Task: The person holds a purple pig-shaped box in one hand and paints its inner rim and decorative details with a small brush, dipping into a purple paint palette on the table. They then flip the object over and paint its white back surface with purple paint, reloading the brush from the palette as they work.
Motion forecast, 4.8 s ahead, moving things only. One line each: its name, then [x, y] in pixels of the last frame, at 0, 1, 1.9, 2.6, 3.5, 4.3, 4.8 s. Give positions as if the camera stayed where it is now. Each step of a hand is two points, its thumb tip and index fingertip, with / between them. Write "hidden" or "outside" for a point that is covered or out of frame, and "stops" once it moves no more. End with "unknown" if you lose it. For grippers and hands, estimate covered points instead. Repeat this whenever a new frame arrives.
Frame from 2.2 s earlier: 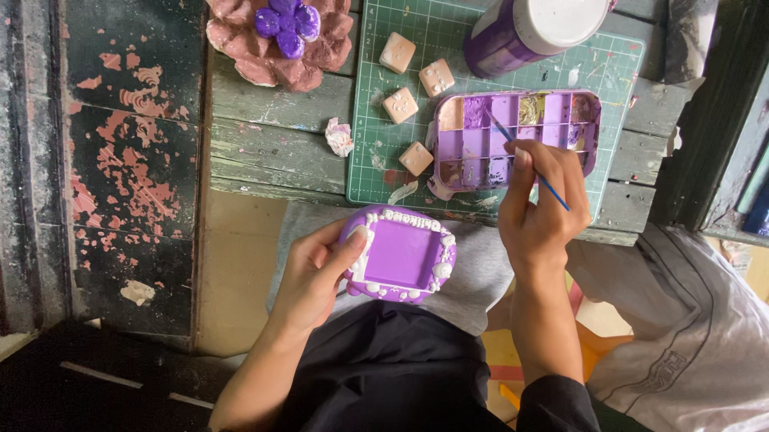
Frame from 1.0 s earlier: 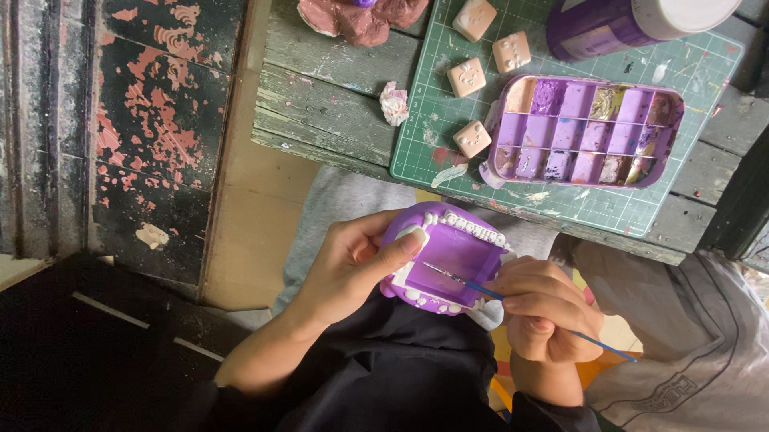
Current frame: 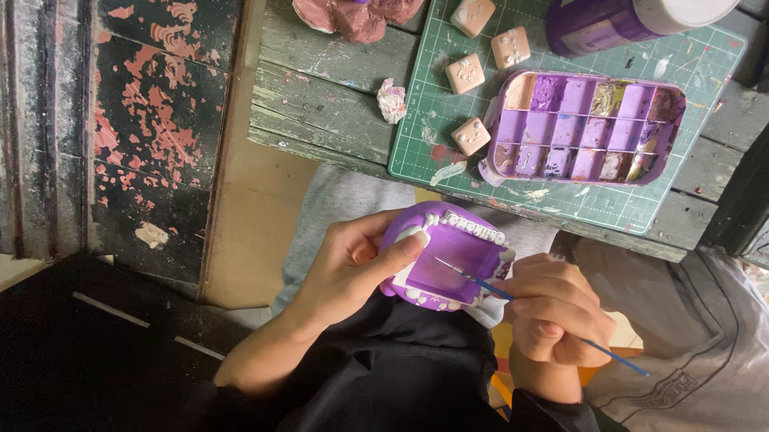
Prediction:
thin blue paintbrush: [542, 316] [529, 318] [532, 323] [529, 323] [537, 329] [532, 334] [528, 329]
right hand: [549, 331]/[526, 300] [537, 332]/[514, 302] [542, 343]/[517, 310] [533, 341]/[507, 309] [546, 353]/[517, 319] [535, 356]/[512, 320] [528, 345]/[507, 317]

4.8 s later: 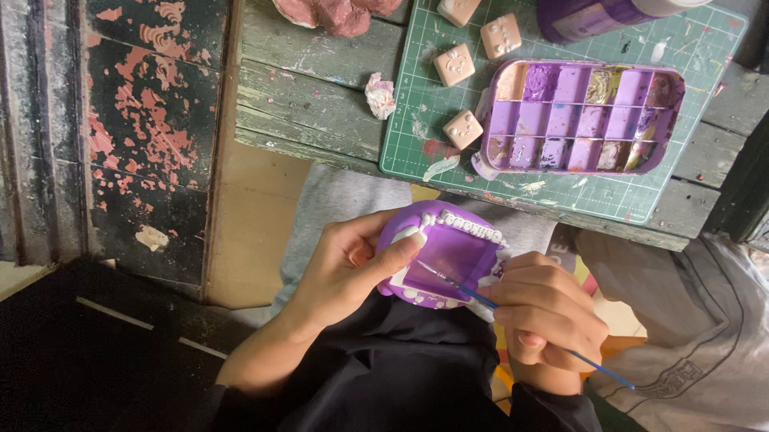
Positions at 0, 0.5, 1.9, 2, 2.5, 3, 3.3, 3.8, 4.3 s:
thin blue paintbrush: [526, 324] [533, 320] [520, 331] [522, 328] [526, 332] [529, 328] [531, 325] [521, 329] [517, 340]
right hand: [526, 341]/[505, 312] [535, 340]/[512, 310] [515, 348]/[495, 316] [519, 344]/[498, 312] [522, 349]/[500, 315] [525, 348]/[503, 315] [526, 346]/[506, 312] [516, 334]/[499, 305] [520, 357]/[497, 325]

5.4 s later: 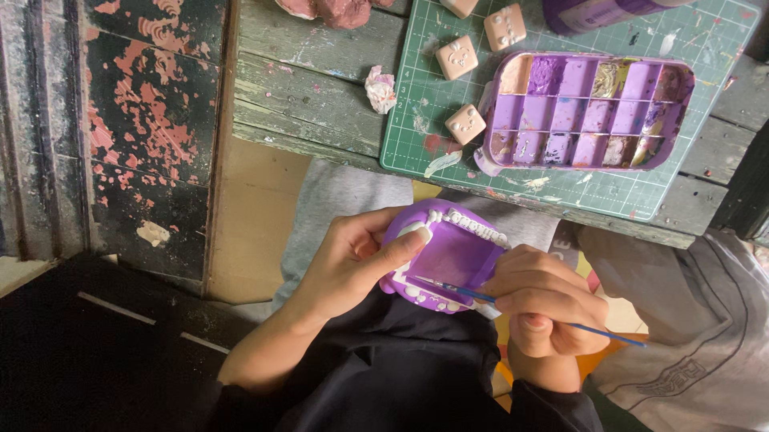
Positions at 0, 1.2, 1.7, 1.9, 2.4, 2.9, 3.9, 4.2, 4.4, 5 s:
thin blue paintbrush: [529, 311] [514, 337] [509, 342] [512, 339] [510, 345] [511, 347] [513, 341] [514, 337] [516, 334] [519, 331]
right hand: [532, 323]/[509, 295] [511, 351]/[491, 319] [499, 358]/[488, 318] [504, 353]/[490, 315] [500, 357]/[490, 322] [502, 359]/[489, 322] [503, 353]/[489, 320] [506, 346]/[488, 316] [506, 343]/[491, 316] [515, 339]/[493, 314]

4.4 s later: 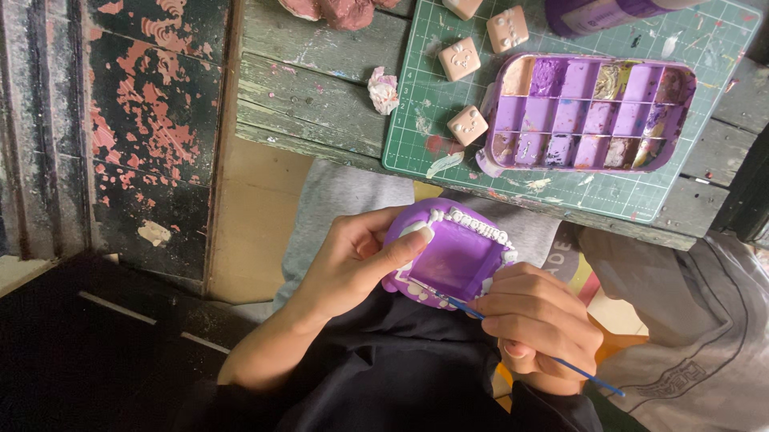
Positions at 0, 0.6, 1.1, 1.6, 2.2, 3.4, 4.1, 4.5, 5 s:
right hand: [507, 344]/[492, 317] [516, 340]/[494, 315] [537, 367]/[510, 319] [524, 373]/[499, 319] [520, 352]/[496, 309] [523, 340]/[501, 306] [514, 351]/[493, 308] [515, 357]/[494, 312] [517, 342]/[497, 309]

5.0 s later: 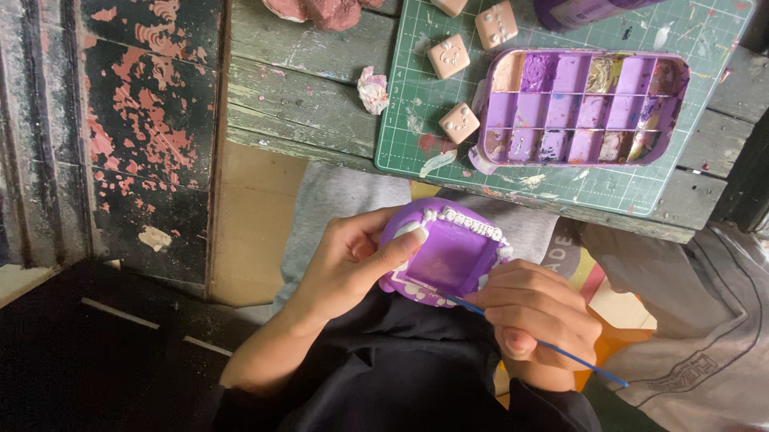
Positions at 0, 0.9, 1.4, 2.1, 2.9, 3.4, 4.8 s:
purple pig-shaped box with white decorations: [443, 253] [442, 254] [441, 255] [439, 264] [440, 264] [438, 258] [395, 203]
thin blue paintbrush: [515, 329] [505, 341] [512, 344] [516, 334] [541, 332] [570, 352] [572, 276]
left hand: [414, 243]/[427, 220] [410, 241]/[426, 220] [407, 239]/[422, 225] [399, 234]/[424, 222] [405, 238]/[423, 227] [396, 265]/[407, 225] [343, 216]/[351, 197]
right hand: [515, 340]/[496, 307] [486, 345]/[482, 312] [498, 357]/[486, 316] [501, 352]/[485, 309] [532, 344]/[507, 303] [571, 371]/[534, 316] [612, 293]/[583, 283]

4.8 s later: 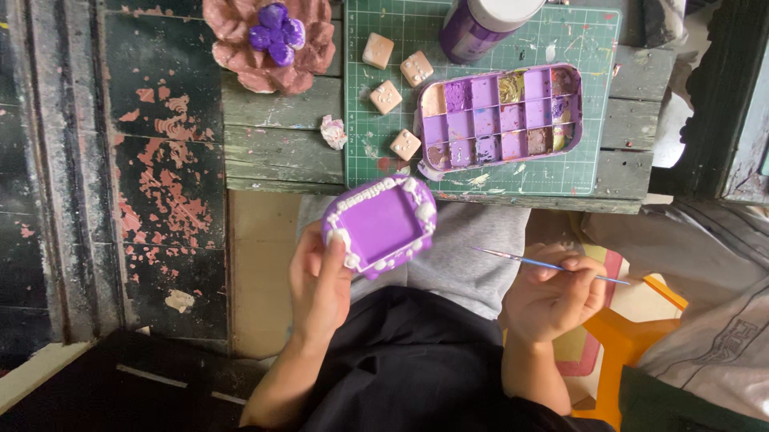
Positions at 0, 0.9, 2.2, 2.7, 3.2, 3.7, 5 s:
purple pig-shaped box with white decorations: [380, 226] [364, 240] [410, 272] [424, 253] [439, 247] [414, 251] [382, 259]
thin blue paintbrush: [553, 266] [546, 248] [487, 209] [516, 201] [561, 216] [517, 215] [538, 217]
left hand: [335, 243]/[341, 227] [360, 289]/[357, 283] [364, 299]/[368, 260] [377, 306]/[375, 237] [371, 315]/[331, 224] [451, 326]/[326, 242] [395, 319]/[303, 186]
right hand: [591, 274]/[564, 271] [576, 255]/[553, 250] [459, 290]/[488, 211] [471, 272]/[517, 202] [475, 280]/[552, 222] [451, 282]/[514, 219] [476, 296]/[536, 223]

